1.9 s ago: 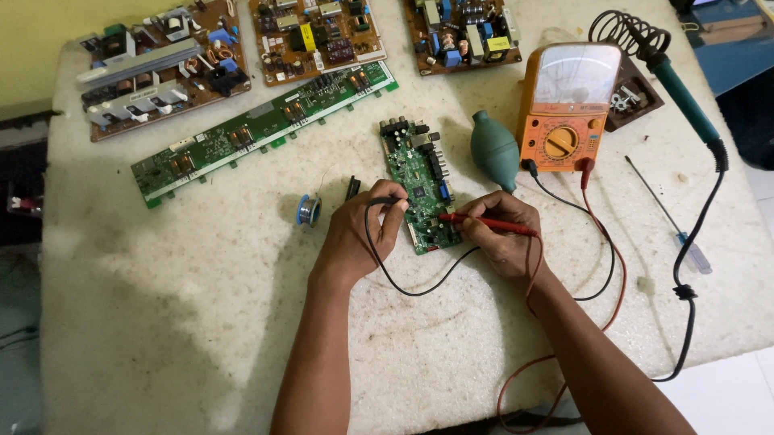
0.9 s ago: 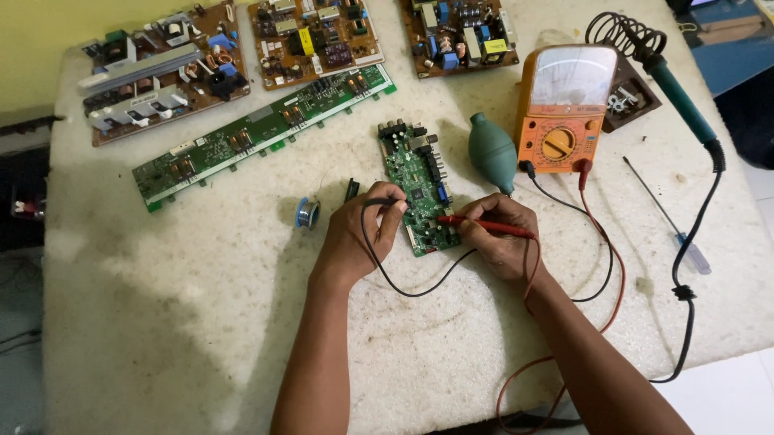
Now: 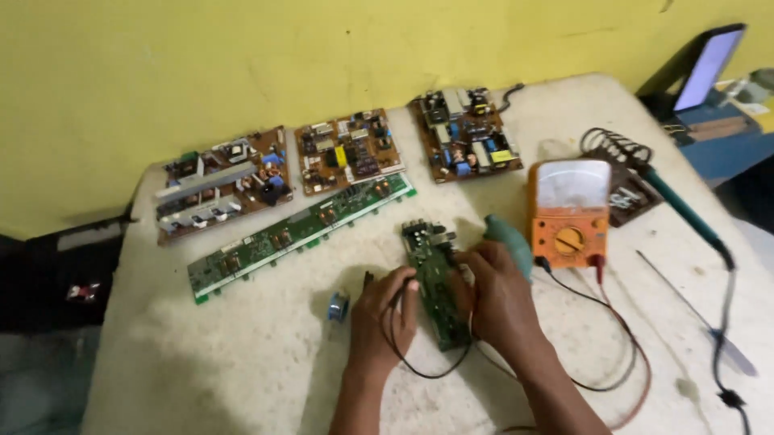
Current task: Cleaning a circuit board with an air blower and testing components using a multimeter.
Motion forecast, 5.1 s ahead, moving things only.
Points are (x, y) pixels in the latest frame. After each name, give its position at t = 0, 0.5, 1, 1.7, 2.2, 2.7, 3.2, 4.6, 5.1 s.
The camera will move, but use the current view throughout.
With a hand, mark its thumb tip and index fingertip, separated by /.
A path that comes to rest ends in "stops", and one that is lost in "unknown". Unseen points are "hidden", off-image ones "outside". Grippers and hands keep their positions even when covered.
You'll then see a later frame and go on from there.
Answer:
small green circuit board: (437, 284) (439, 281) (428, 257) (416, 248) (442, 247) (455, 250) (450, 247) (433, 276) (433, 284)
black multimeter probe: (403, 288) (383, 273) (383, 270) (367, 269) (414, 304) (432, 332) (414, 316) (401, 282) (399, 282)
red multimeter probe: (469, 280) (464, 296) (473, 274) (451, 273) (466, 285) hidden hidden (489, 298) (484, 292)
left hand: (413, 285)/(415, 271) (393, 261)/(402, 260) (414, 258)/(401, 268) (403, 250)/(386, 267) (438, 286)/(433, 285) (454, 298)/(444, 301) (433, 288)/(437, 285) (412, 265)/(401, 251) (410, 260)/(404, 250)
right hand: (453, 273)/(456, 257) (458, 278)/(457, 257) (445, 264)/(454, 245) (421, 290)/(422, 249) (438, 303)/(432, 251) (489, 262)/(456, 254) (475, 273)/(445, 269) (447, 285)/(431, 266) (460, 281)/(451, 263)

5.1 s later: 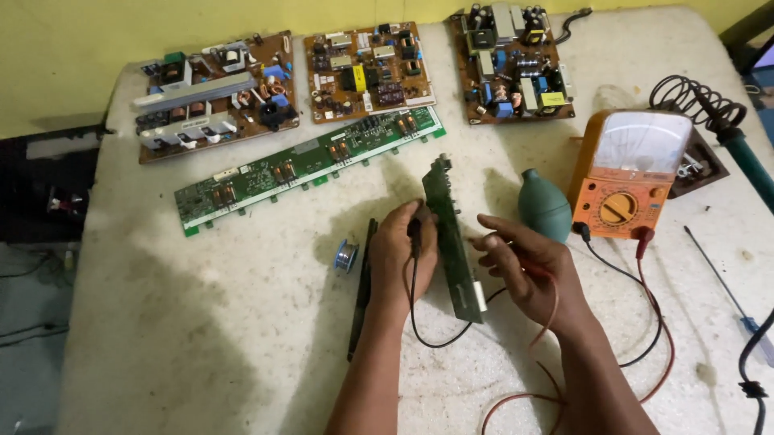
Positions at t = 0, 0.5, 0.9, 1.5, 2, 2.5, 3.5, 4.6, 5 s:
small green circuit board: (452, 242) (462, 239) (463, 237) (463, 237) (463, 237) (463, 237) (463, 237) (448, 213) (444, 213)
black multimeter probe: (415, 236) (411, 235) (424, 223) (424, 226) (424, 225) (426, 226) (405, 233) (401, 235) (389, 235)
red multimeter probe: (514, 259) (519, 272) (548, 235) (540, 249) (529, 247) (529, 243) (511, 279) (530, 257) (529, 253)
left hand: (431, 213)/(423, 200) (424, 229)/(434, 209) (456, 221)/(451, 211) (453, 222)/(451, 216) (455, 222)/(452, 217) (456, 222)/(452, 219) (424, 214)/(436, 202) (440, 210)/(441, 205) (419, 208)/(420, 194)
right hand: (488, 243)/(479, 221) (501, 249)/(491, 236) (525, 235)/(531, 225) (526, 244)/(509, 225) (492, 239)/(499, 235) (493, 233)/(498, 232) (500, 251)/(496, 223) (482, 232)/(470, 221) (477, 232)/(469, 219)

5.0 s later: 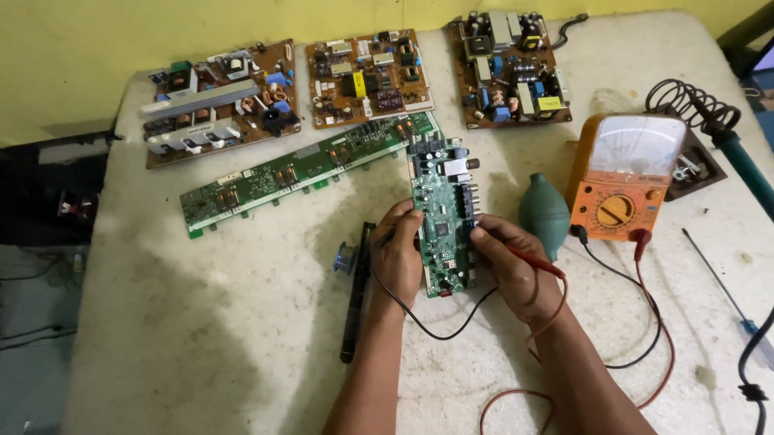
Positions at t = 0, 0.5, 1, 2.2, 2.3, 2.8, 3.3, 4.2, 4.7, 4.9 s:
small green circuit board: (441, 215) (438, 215) (437, 216) (437, 217) (439, 216) (436, 216) (437, 216) (447, 247) (452, 255) (452, 265)
black multimeter probe: (387, 237) (384, 235) (383, 232) (383, 233) (385, 232) (382, 233) (382, 235) (390, 245) (387, 254) (387, 258)
red multimeter probe: (525, 255) (518, 256) (514, 256) (515, 257) (516, 257) (515, 257) (515, 257) (531, 265) (538, 271) (547, 248)
left hand: (416, 210)/(418, 197) (417, 212)/(419, 207) (411, 211)/(417, 208) (412, 212)/(418, 216) (414, 211)/(414, 222) (412, 211)/(419, 209) (413, 211)/(420, 207) (424, 230)/(416, 217) (424, 241)/(425, 227) (428, 242)/(430, 227)
right hand: (473, 234)/(466, 221) (468, 236)/(462, 224) (468, 239)/(465, 219) (470, 239)/(467, 218) (471, 238)/(466, 219) (469, 238)/(467, 220) (469, 238)/(462, 221) (474, 256)/(473, 216) (480, 250)/(474, 223) (497, 228)/(481, 219)

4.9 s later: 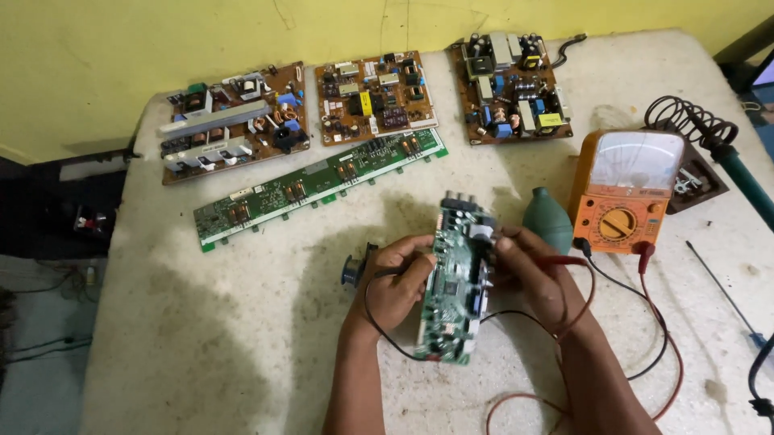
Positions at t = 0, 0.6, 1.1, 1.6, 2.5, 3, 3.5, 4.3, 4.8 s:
small green circuit board: (457, 278) (454, 228) (451, 258) (421, 269) stops
black multimeter probe: (393, 271) (336, 268) (386, 257) (359, 264) (434, 239) (438, 238) stops
red multimeter probe: (550, 261) (578, 279) (528, 316) (547, 308) (564, 294) (559, 299) stops
blue solder spool with yellow label: (352, 271) (345, 262) (339, 254) (317, 259) stops
left hand: (432, 256)/(435, 240) (368, 228)/(368, 215) (402, 249)/(386, 235) (363, 254)/(354, 247) (451, 240)/(448, 235) (456, 239)/(454, 235) stops
right hand: (500, 241)/(484, 232) (525, 236)/(529, 223) (505, 283)/(522, 267) (531, 280)/(521, 254) (520, 283)/(540, 273) (515, 286)/(522, 281) stops

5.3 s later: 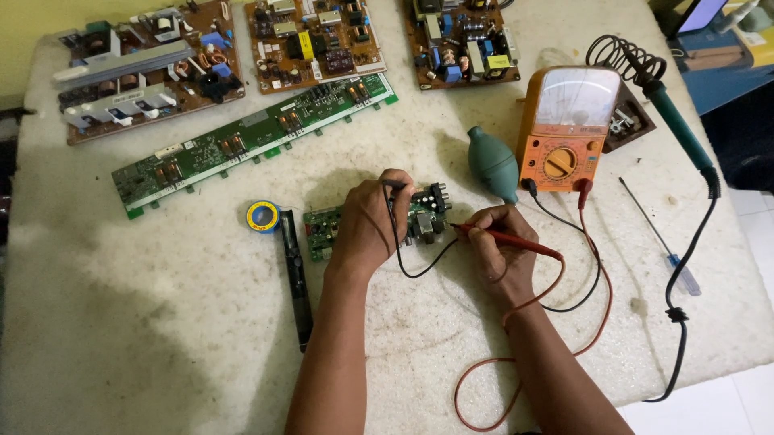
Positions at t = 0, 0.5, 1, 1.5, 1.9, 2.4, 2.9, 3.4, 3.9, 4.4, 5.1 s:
red multimeter probe: (507, 238) (507, 239) (508, 240) (508, 241) (508, 241) (508, 240) (509, 239) (508, 238) (489, 272) (485, 266) (481, 268)
right hand: (470, 232)/(475, 229) (469, 235)/(474, 230) (473, 234)/(477, 230) (475, 234)/(479, 229) (475, 233)/(478, 229) (472, 236)/(475, 230) (474, 232)/(478, 229) (474, 231)/(477, 227) (461, 259)/(472, 248) (449, 248)/(456, 246) (449, 250)/(455, 248)

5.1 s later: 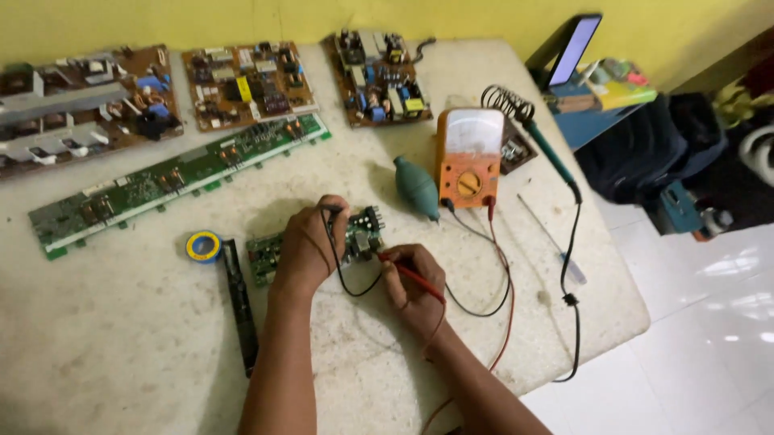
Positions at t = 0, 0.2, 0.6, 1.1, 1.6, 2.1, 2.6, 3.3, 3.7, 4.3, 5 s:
red multimeter probe: (411, 274) (412, 276) (419, 287) (401, 302) (387, 312) (385, 308) (385, 307) (377, 315) (375, 310) (382, 306) (381, 306)
right hand: (382, 261)/(388, 259) (384, 262)/(391, 260) (379, 260)/(381, 254) (383, 309)/(379, 291) (369, 316)/(376, 311) (366, 309)/(374, 309) (367, 308)/(374, 308) (358, 319)/(366, 313) (357, 314)/(364, 310) (362, 307)/(369, 305) (362, 304)/(369, 305)

